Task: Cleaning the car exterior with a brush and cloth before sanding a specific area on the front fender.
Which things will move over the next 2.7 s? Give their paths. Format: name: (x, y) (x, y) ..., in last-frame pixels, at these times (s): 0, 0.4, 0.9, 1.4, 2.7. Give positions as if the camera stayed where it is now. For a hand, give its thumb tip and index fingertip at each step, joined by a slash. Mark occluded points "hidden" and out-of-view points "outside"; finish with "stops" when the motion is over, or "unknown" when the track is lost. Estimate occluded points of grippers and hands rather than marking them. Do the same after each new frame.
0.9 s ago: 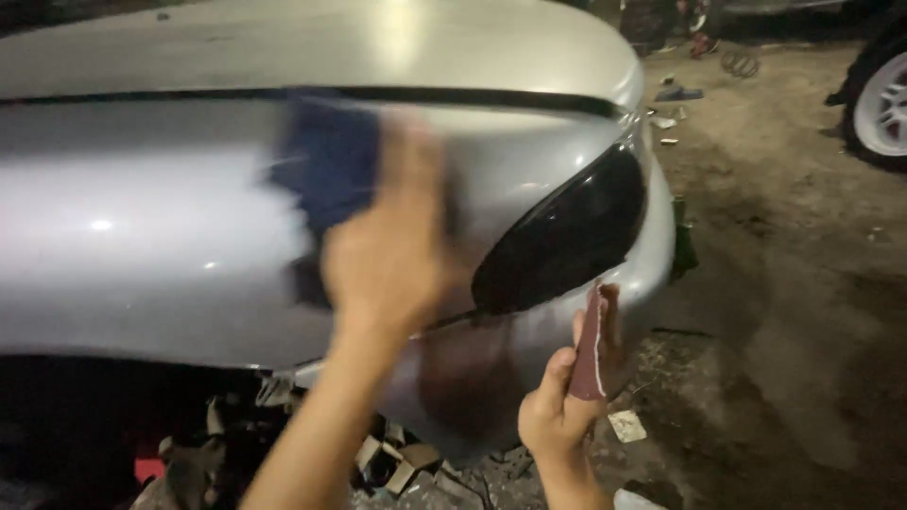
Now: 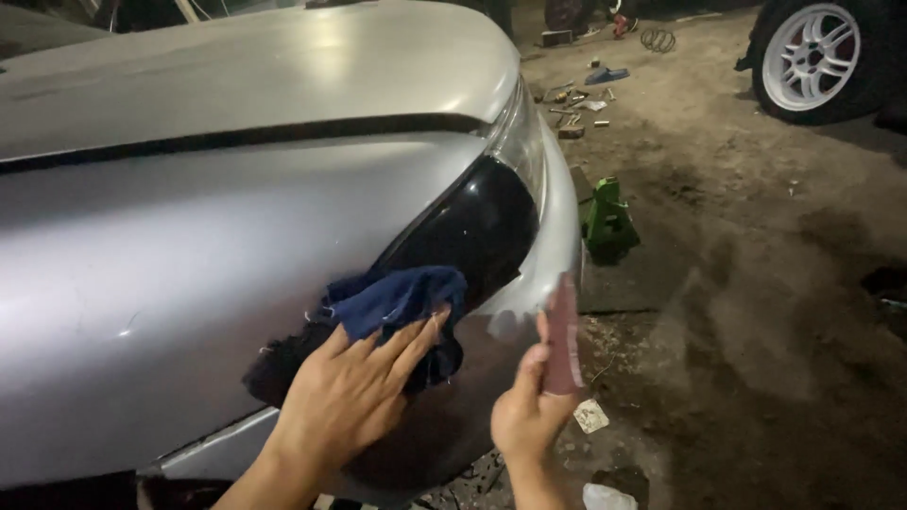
dark blue cloth: (376, 319) (482, 204) (506, 207) (450, 348) (368, 380)
reddish-brown sandpaper: (563, 340) (605, 319) (601, 336) (580, 339) (449, 375)
left hand: (415, 377)/(450, 304) (498, 288)/(522, 216) (521, 278)/(543, 213) (451, 400)/(498, 355) (385, 421)/(411, 380)
right hand: (541, 348)/(560, 298) (584, 329)/(607, 290) (582, 349)/(598, 308) (560, 352)/(583, 313) (428, 396)/(439, 355)

